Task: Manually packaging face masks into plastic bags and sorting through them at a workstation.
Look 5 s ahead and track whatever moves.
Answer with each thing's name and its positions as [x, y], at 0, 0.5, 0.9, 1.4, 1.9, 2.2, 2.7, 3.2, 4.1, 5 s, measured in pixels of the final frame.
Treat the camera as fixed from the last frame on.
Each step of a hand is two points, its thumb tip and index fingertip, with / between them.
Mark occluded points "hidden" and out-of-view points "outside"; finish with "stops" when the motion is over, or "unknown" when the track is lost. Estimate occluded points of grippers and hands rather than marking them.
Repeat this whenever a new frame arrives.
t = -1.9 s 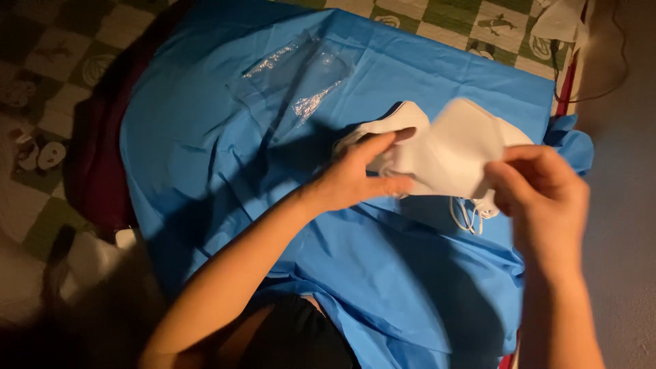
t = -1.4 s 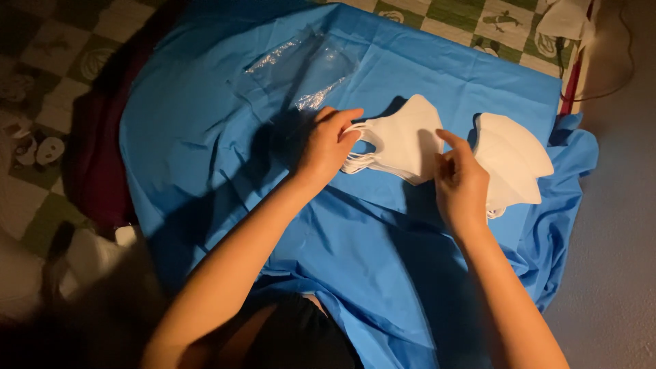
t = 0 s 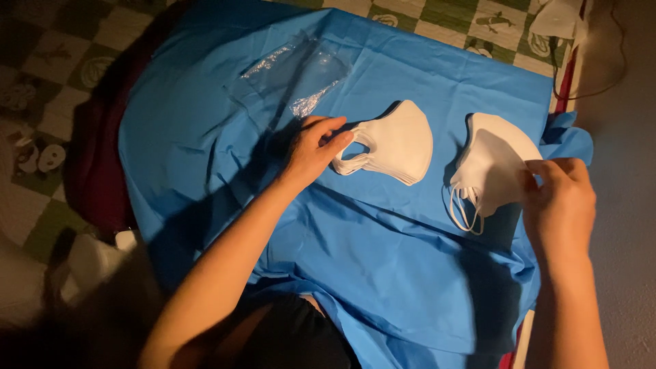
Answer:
white face mask: [497, 169] [442, 138] [409, 137] [400, 140] [400, 139] [400, 139] [400, 139] hidden hidden hidden
white face mask: [507, 129] [507, 129] [507, 129] [507, 129] [507, 129] [502, 148] [499, 153] [442, 105] [406, 108] [407, 75]
white face mask: hidden hidden hidden hidden hidden hidden hidden [510, 141] [510, 141] [497, 132]
left hand: [348, 135]/[344, 120] [380, 154]/[390, 122] [353, 134]/[355, 113] [347, 144]/[349, 125] [348, 133]/[349, 119] [347, 134]/[349, 122] [346, 133]/[347, 121] [387, 152]/[381, 138] [352, 144]/[356, 124] [350, 134]/[352, 114]
right hand: [526, 173]/[530, 164] [474, 162]/[480, 131] [440, 152]/[443, 127] [432, 162]/[419, 145] [517, 160]/[534, 128] [507, 164]/[533, 136] [535, 170]/[534, 160] [464, 156]/[471, 128] [423, 170]/[425, 149] [499, 155]/[527, 122]

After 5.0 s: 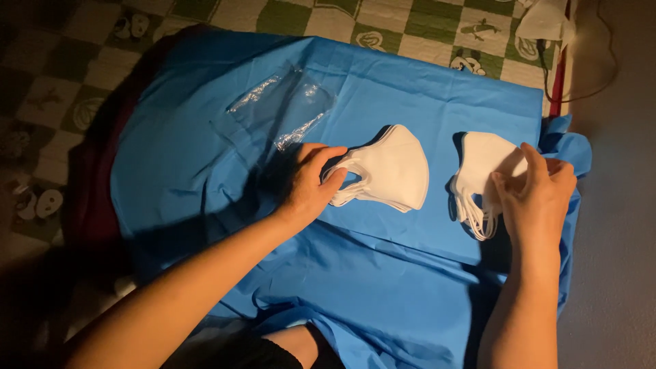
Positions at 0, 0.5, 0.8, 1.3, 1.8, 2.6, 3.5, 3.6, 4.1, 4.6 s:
white face mask: [492, 167] [489, 177] [432, 169] [398, 174] [386, 177] [385, 179] [385, 179] [385, 179] hidden hidden
white face mask: hidden hidden [497, 181] [497, 181] [497, 181] [494, 176] [474, 194] [457, 191] [405, 169] [393, 171]
left hand: [342, 170]/[343, 149] [364, 173]/[361, 140] [383, 186]/[380, 174] [352, 174]/[357, 152] [343, 180]/[347, 159] [347, 169]/[352, 157] [393, 201]/[385, 142] [410, 223]/[400, 142] [351, 168]/[356, 143] [349, 174]/[350, 149]
right hand: [497, 180]/[523, 145] [534, 178]/[537, 175] [473, 180]/[484, 165] [441, 181]/[446, 157] [424, 186]/[416, 175] [512, 192]/[541, 156] [521, 190]/[538, 192] [501, 192]/[516, 190] [440, 179]/[456, 153] [432, 183]/[426, 165]

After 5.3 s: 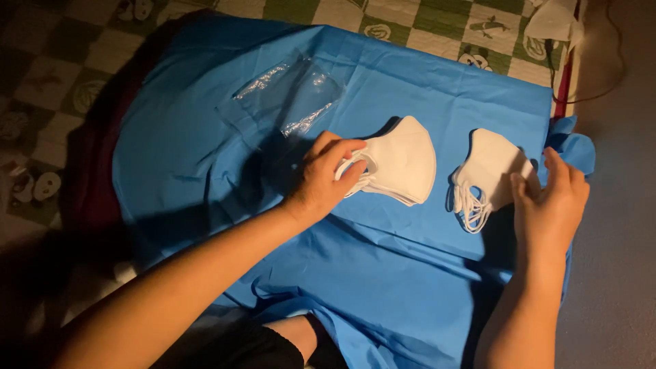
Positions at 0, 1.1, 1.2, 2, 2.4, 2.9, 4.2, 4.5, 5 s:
white face mask: [495, 166] [495, 170] [494, 174] [411, 155] [404, 159] [406, 158] [406, 158] [406, 158] hidden
white face mask: hidden hidden hidden [499, 166] [499, 166] [499, 166] [487, 188] [457, 158] [413, 153]
left hand: [360, 163]/[363, 147] [359, 156]/[362, 138] [370, 164]/[371, 133] [357, 158]/[361, 138] [353, 166]/[355, 141] [356, 162]/[352, 138] [398, 189]/[396, 145] [402, 179]/[409, 154] [361, 156]/[368, 138]
right hand: [519, 180]/[548, 150] [535, 184]/[532, 175] [532, 184]/[536, 178] [446, 177]/[449, 153] [438, 177]/[430, 165] [503, 187]/[506, 153] [526, 180]/[538, 180] [482, 173]/[496, 164] [448, 168]/[453, 147]

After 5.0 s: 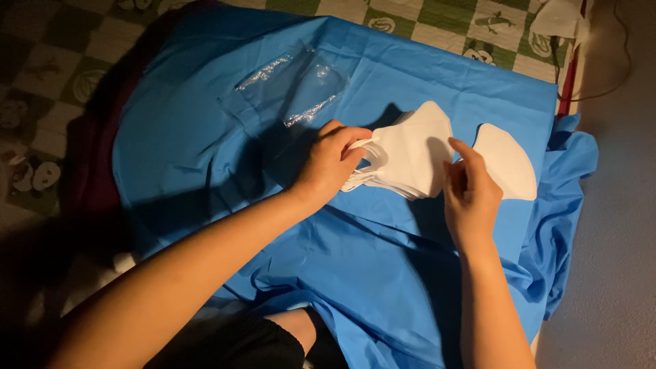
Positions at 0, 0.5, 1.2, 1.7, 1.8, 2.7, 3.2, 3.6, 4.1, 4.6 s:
white face mask: [505, 161] [505, 161] [505, 161] [492, 165] [491, 165] [492, 165] [493, 166] [490, 173] [463, 158] [411, 152]
left hand: [361, 153]/[369, 134] [347, 160]/[350, 137] [355, 144]/[359, 134] [356, 147]/[360, 138] [357, 148]/[361, 138] [358, 148]/[363, 139] [358, 149]/[362, 139] [359, 148]/[365, 137] [404, 170]/[407, 145] [360, 150]/[364, 129]
right hand: [449, 166]/[455, 144] [436, 169]/[429, 166] [510, 179]/[541, 150] [516, 183]/[525, 151] [510, 177]/[532, 150] [512, 184]/[528, 147] [511, 186]/[527, 147] [530, 181]/[530, 167] [479, 177]/[485, 164] [442, 175]/[447, 148]

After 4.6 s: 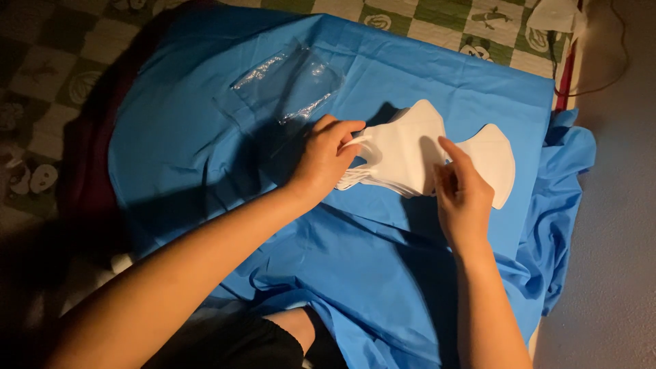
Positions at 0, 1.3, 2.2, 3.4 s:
white face mask: [488, 161] [487, 165] [409, 147] hidden
left hand: [357, 146]/[361, 126] [374, 167]/[389, 151] [355, 148]/[360, 124] [395, 160]/[370, 139]
right hand: [440, 170]/[444, 144] [519, 180]/[519, 171] [441, 164]/[451, 138] [406, 172]/[426, 142]

